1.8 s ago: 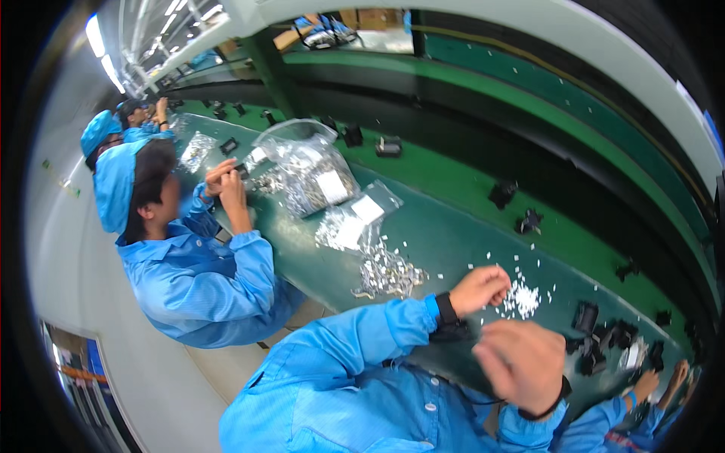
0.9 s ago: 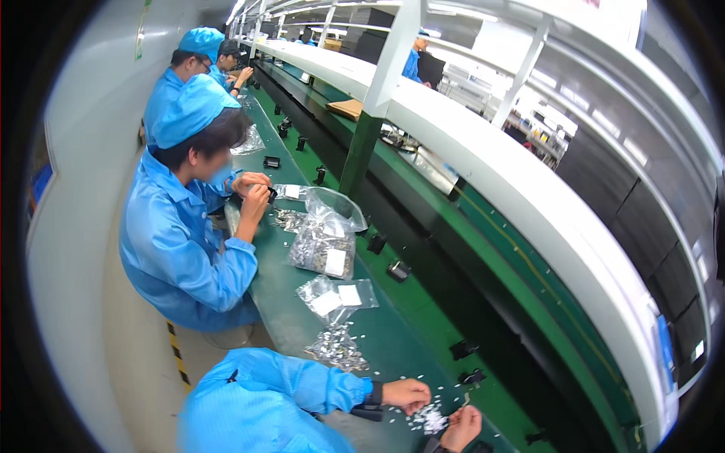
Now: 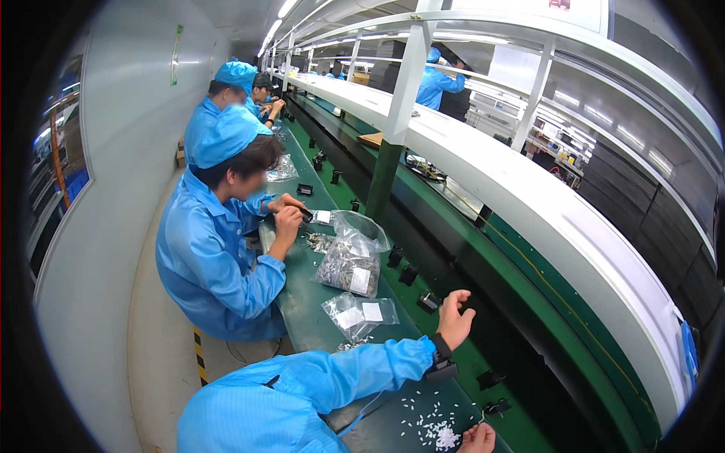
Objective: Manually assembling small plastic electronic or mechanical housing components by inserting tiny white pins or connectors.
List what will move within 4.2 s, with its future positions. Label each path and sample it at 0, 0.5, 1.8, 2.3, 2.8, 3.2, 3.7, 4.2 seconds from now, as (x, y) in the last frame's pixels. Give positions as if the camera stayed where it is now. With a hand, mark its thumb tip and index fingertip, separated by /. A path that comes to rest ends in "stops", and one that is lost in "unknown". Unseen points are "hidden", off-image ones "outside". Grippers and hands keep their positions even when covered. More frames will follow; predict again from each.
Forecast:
black plastic housing: (429, 302) hidden (466, 383) (464, 390) (466, 391) (465, 391) (461, 391) (459, 399)
curved metal lever: (483, 416) (484, 416) hidden hidden (453, 413) (452, 415) (452, 408) (448, 416)
left hand: (474, 312)/(471, 298) (452, 321)/(451, 304) (483, 364)/(480, 376) (483, 384)/(479, 386) (483, 380)/(476, 384) (482, 380)/(476, 383) (482, 365)/(482, 373) (483, 372)/(482, 387)
right hand: (477, 428)/(479, 425) (482, 428)/(482, 425) (465, 430)/(471, 427) (456, 424)/(464, 421) (456, 425)/(464, 422) (455, 427)/(462, 425) (456, 417)/(462, 415) (449, 423)/(455, 420)

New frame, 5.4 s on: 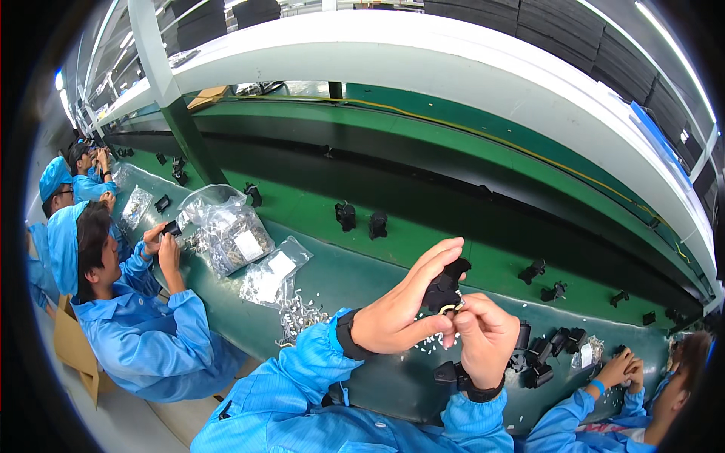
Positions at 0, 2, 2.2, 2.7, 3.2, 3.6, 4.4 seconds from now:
black plastic housing: (445, 287) (444, 320) (441, 321) (439, 331) (435, 324) (425, 306) (421, 307)
curved metal lever: (450, 307) (433, 329) (435, 325) (428, 331) (426, 322) (416, 303) (420, 316)
left hand: (451, 325)/(456, 247) (440, 341)/(465, 293) (441, 336)/(468, 293) (440, 338)/(467, 316) (439, 330)/(457, 308) (427, 309)/(441, 293) (429, 375)/(426, 259)
right hand: (456, 314)/(451, 302) (449, 343)/(453, 327) (452, 338)/(456, 320) (440, 348)/(445, 330) (438, 344)/(443, 332) (426, 334)/(429, 321) (438, 329)/(443, 321)

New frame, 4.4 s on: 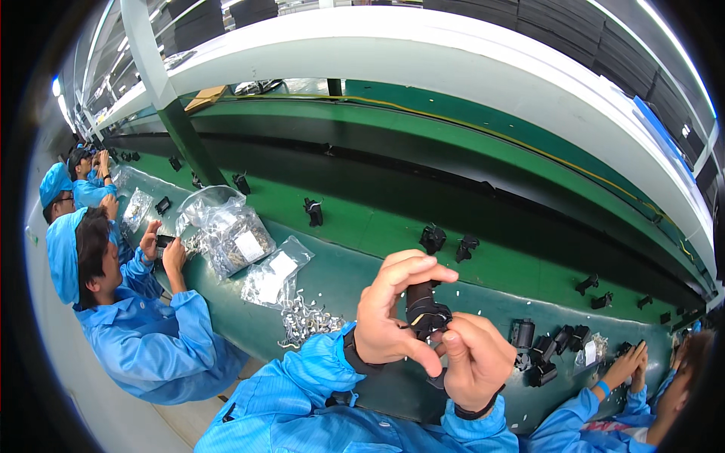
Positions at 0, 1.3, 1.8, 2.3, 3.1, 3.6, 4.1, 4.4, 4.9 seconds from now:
black plastic housing: (425, 308) (446, 294) (455, 302) (457, 300) (460, 305) (459, 309) (459, 313) (446, 319) (436, 311)
left hand: (433, 378)/(430, 259) (439, 319)/(431, 321) (442, 327)/(436, 319) (438, 321)/(444, 312) (440, 329)/(447, 318) (438, 331)/(446, 321) (439, 335)/(449, 330) (440, 334)/(427, 330) (436, 326)/(419, 321)
right hand: (443, 330)/(447, 322) (448, 338)/(455, 336) (452, 322)/(457, 311) (422, 372)/(436, 365) (428, 367)/(442, 365) (424, 367)/(436, 365) (430, 368)/(442, 368) (421, 374)/(431, 372) (443, 334)/(459, 316)

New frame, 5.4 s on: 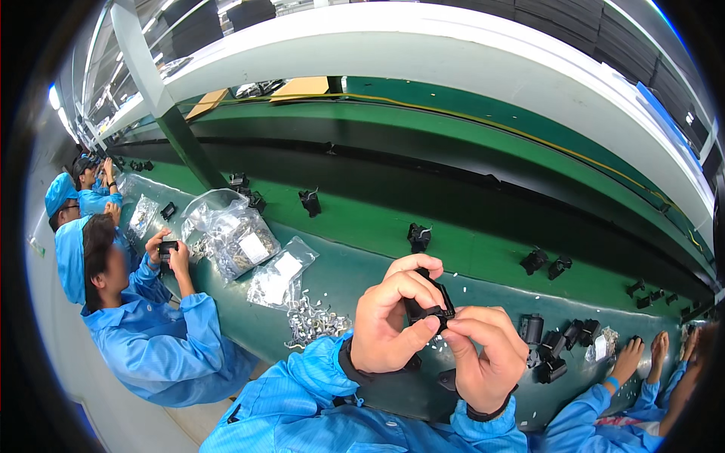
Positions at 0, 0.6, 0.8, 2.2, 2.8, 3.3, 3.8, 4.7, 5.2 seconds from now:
black plastic housing: (431, 301) (449, 284) (475, 265) (502, 250) stops
curved metal lever: hidden hidden hidden hidden (341, 313) (378, 317) (446, 321) hidden hidden
left hand: (440, 323)/(430, 307) (451, 305)/(456, 272) (460, 286)/(470, 265) outside/(485, 441) (471, 443)/(492, 418) (438, 330)/(441, 285) (424, 309)/(437, 297) (325, 231)/(326, 220) (324, 242)/(331, 229)
right hand: (440, 332)/(454, 322) (472, 291)/(474, 284) (483, 269)/(484, 256) (355, 324)/(356, 317) (353, 320)/(351, 315) (448, 310)/(452, 307) (471, 336)/(472, 331) (350, 313)/(350, 309) (386, 366)/(379, 356)

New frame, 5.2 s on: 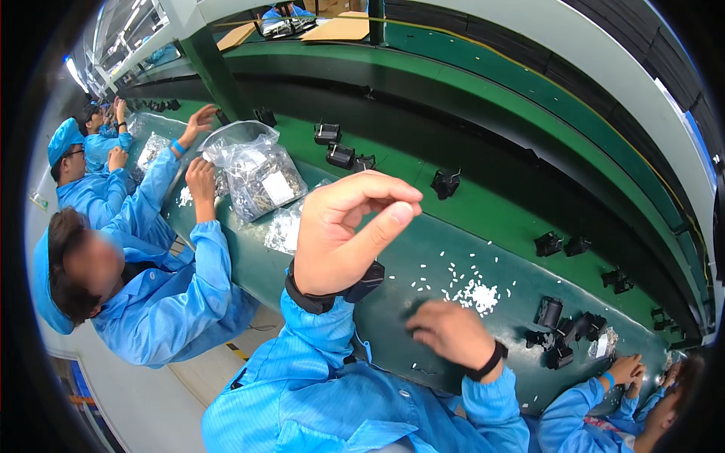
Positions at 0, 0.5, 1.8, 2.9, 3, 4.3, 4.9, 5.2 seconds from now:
curved metal lever: hidden hidden (497, 294) (512, 284) (511, 283) (488, 235) (513, 252) (518, 269)
left hand: (403, 210)/(412, 193) (512, 339)/(518, 321) (490, 294)/(494, 290) (497, 283)/(503, 278) (496, 284)/(503, 278) (485, 236)/(489, 228) (503, 256)/(508, 249) (506, 267)/(513, 264)
right hand: (420, 336)/(414, 324) (420, 372)/(419, 365) (501, 298)/(519, 277) (510, 287)/(528, 278) (510, 287)/(528, 278) (479, 282)/(485, 279) (510, 270)/(523, 258) (523, 272)/(530, 264)

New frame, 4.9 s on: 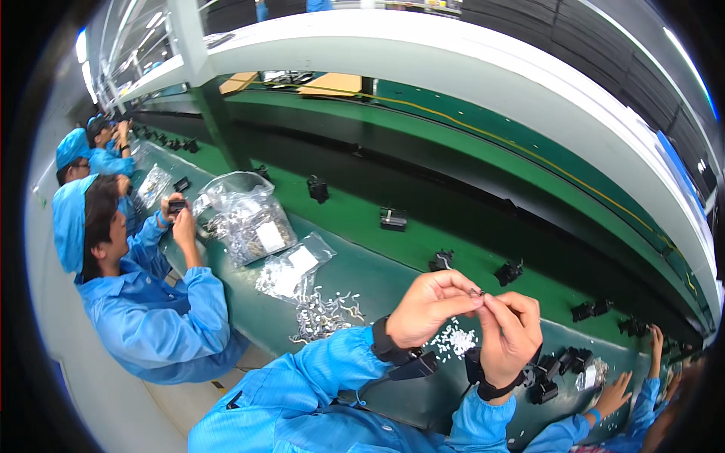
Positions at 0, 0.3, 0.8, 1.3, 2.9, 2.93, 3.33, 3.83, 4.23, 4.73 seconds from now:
black plastic housing: (393, 220) (393, 220) (400, 222) (426, 234) (506, 299) (507, 299) (504, 295) (496, 289) stops
curved metal lever: (479, 293) (485, 308) hidden hidden hidden hidden hidden (481, 320) (482, 318) (470, 318)
left hand: (470, 298)/(475, 291) (473, 307)/(480, 305) (486, 393)/(496, 385) (426, 291)/(420, 245) (469, 305)/(487, 286) (470, 306)/(488, 286) (467, 304)/(485, 283) (470, 302)/(475, 276) (470, 307)/(480, 273) (470, 323)/(486, 263)
right hand: (478, 310)/(488, 297) (490, 311)/(496, 303) (403, 237)/(430, 201) (422, 255)/(476, 219) (495, 326)/(494, 314) (495, 325)/(495, 313) (489, 325)/(492, 313) (490, 319)/(494, 307) (500, 307)/(501, 297) (479, 325)/(485, 308)

